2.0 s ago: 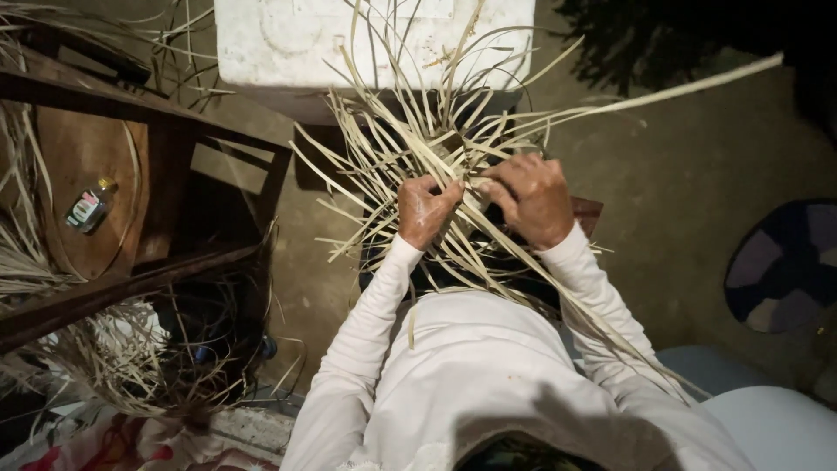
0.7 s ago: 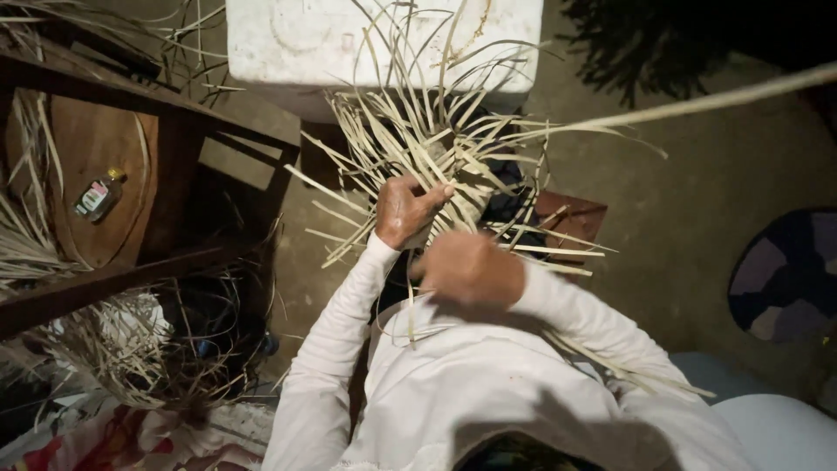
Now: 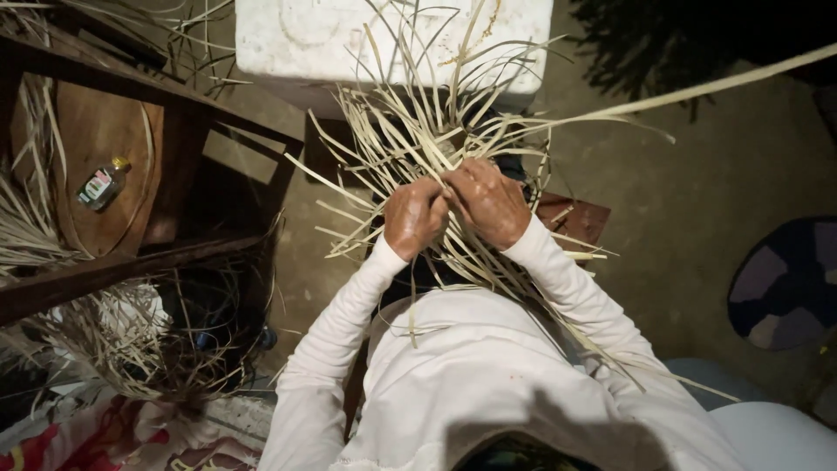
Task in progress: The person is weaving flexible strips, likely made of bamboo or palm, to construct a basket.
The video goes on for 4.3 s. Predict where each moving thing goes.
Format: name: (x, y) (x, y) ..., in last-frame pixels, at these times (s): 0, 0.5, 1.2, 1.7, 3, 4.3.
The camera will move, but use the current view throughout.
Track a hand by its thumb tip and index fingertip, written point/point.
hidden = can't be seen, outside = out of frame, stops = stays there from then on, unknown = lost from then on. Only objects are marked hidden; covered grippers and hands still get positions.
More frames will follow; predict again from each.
left hand: (446, 195)/(443, 203) (453, 201)/(450, 206) (450, 195)/(453, 197) (451, 198)/(450, 203) (460, 196)/(458, 201) (466, 196)/(459, 207)
right hand: (449, 191)/(444, 179) (456, 197)/(466, 193) (453, 216)/(464, 213) (465, 210)/(474, 206) (458, 203)/(468, 183) (474, 204)/(490, 217)

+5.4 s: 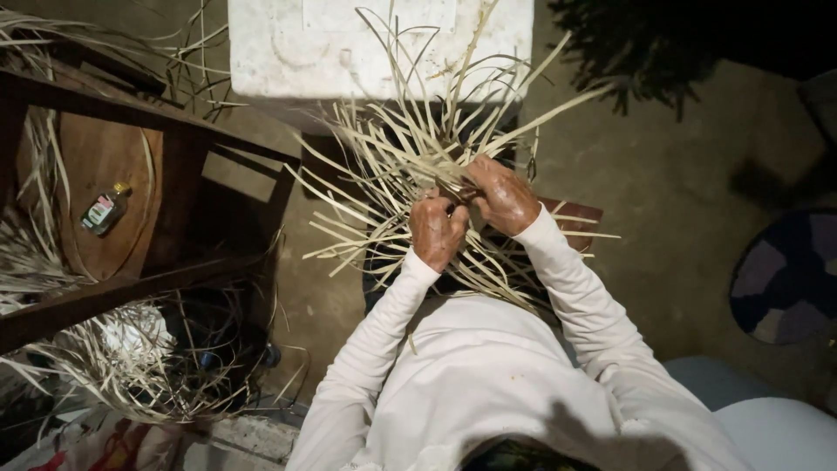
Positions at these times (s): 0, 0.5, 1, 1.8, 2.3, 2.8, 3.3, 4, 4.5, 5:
left hand: (468, 206)/(460, 217) (469, 206)/(469, 210) (465, 198)/(466, 207) (468, 203)/(462, 211) (463, 203)/(457, 207) (463, 201)/(461, 205) (468, 200)/(466, 197) (471, 201)/(472, 189) (473, 203)/(473, 192) (470, 204)/(465, 206)
right hand: (475, 203)/(469, 180) (487, 212)/(491, 172) (492, 202)/(508, 188) (467, 189)/(487, 207) (476, 198)/(494, 195) (475, 205)/(488, 195) (470, 196)/(501, 212) (477, 201)/(513, 207) (473, 196)/(493, 190) (470, 222)/(478, 209)

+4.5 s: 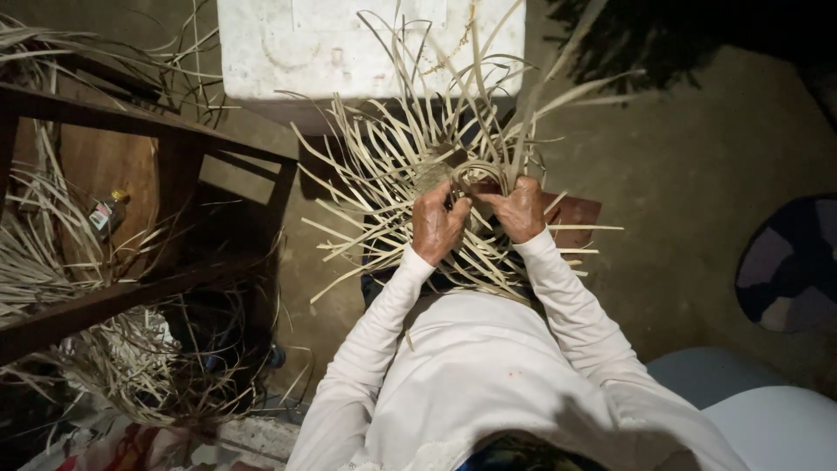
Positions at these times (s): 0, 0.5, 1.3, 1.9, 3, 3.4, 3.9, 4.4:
partly woven palm-strip basket: (452, 181) (452, 183) (448, 185) (441, 196) (448, 186) stops
left hand: (469, 201)/(469, 190) (466, 202)/(462, 204) (463, 191)/(452, 199) (371, 128)/(371, 133) (458, 197)/(447, 201) (457, 196)/(448, 191) (463, 195)/(453, 194) (457, 187)/(455, 195)
right hand: (470, 193)/(489, 187) (466, 220)/(474, 207) (475, 265)/(484, 228) (485, 237)/(475, 205) (488, 201)/(481, 185) (484, 208)/(488, 208) (469, 196)/(461, 178) (467, 195)/(473, 192)

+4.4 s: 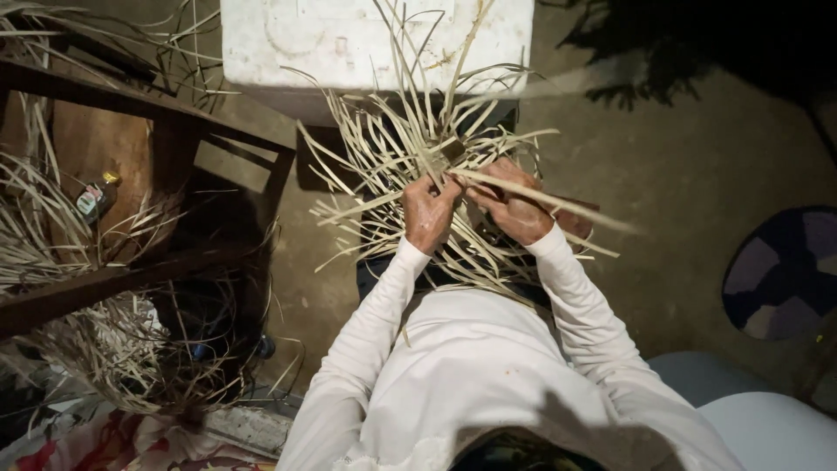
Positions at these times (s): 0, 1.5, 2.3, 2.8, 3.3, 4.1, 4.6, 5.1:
partly woven palm-strip basket: (447, 181) (445, 174) (430, 181) (430, 179) (435, 185) (444, 189) stops
left hand: (459, 182)/(457, 191) (441, 181)/(430, 195) (443, 204)/(443, 208) (446, 203)/(442, 205) (444, 206)/(443, 207) (452, 201)/(450, 207) (458, 206)/(458, 209) (454, 206)/(451, 205)
right hand: (469, 191)/(475, 187) (473, 213)/(472, 186) (442, 199)/(437, 181) (446, 206)/(447, 192) (447, 213)/(451, 206) (467, 215)/(474, 215) (473, 219)/(481, 227) (462, 202)/(468, 208)

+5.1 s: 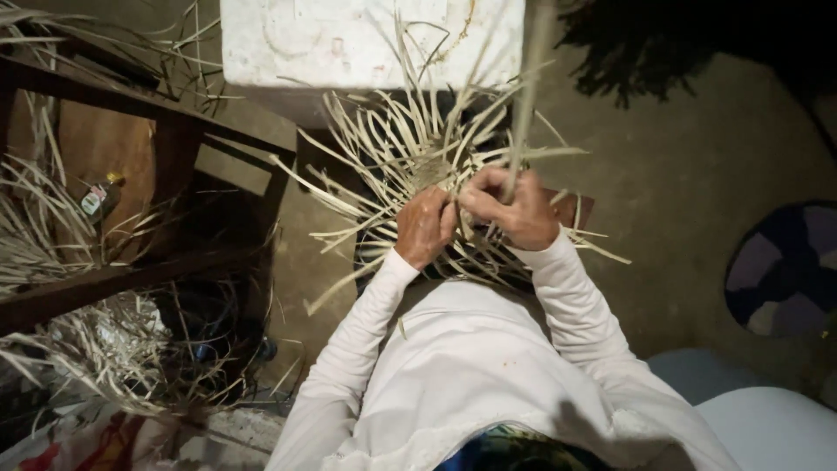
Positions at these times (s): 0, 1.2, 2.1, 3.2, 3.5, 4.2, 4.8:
left hand: (453, 204)/(450, 203) (454, 197)/(449, 204) (456, 201)/(449, 207) (458, 200)/(457, 201) (457, 198)/(458, 202) (464, 201)/(462, 204) (458, 187)/(461, 182)
right hand: (461, 198)/(467, 205) (480, 216)/(489, 205) (478, 202)/(479, 179) (494, 214)/(491, 192) (479, 214)/(486, 203) (476, 194)/(492, 197) (522, 243)/(504, 207)

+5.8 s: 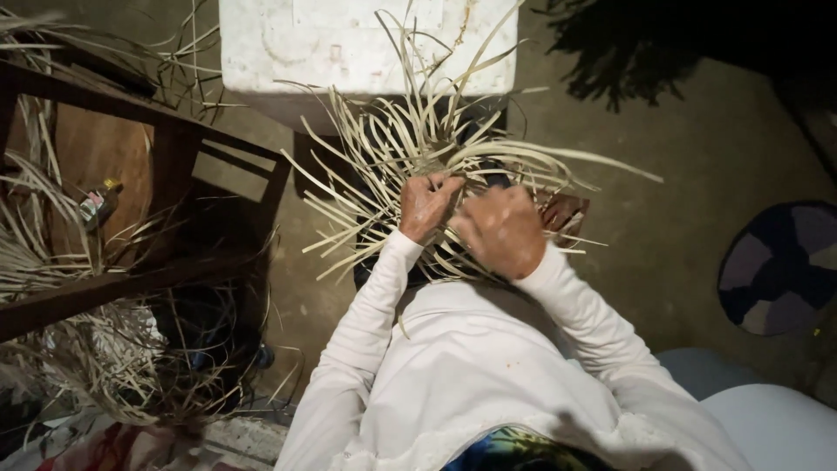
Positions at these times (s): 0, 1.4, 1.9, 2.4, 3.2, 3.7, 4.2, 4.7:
partly woven palm-strip basket: (445, 183) (426, 192) (432, 190) (429, 188) (429, 186) (429, 183) (436, 181) (438, 185)
left hand: (464, 185)/(458, 192) (321, 249)/(306, 233) (428, 201)/(415, 207) (434, 204)/(433, 210) (427, 204)/(434, 199) (431, 203)/(427, 210) (444, 203)/(442, 206) (436, 205)/(435, 210)
right hand: (455, 224)/(474, 223) (454, 204)/(452, 193) (451, 210)/(444, 199) (438, 198)/(434, 189) (441, 227)/(448, 223) (459, 204)/(460, 205) (459, 214)/(464, 223) (447, 189)/(460, 186)

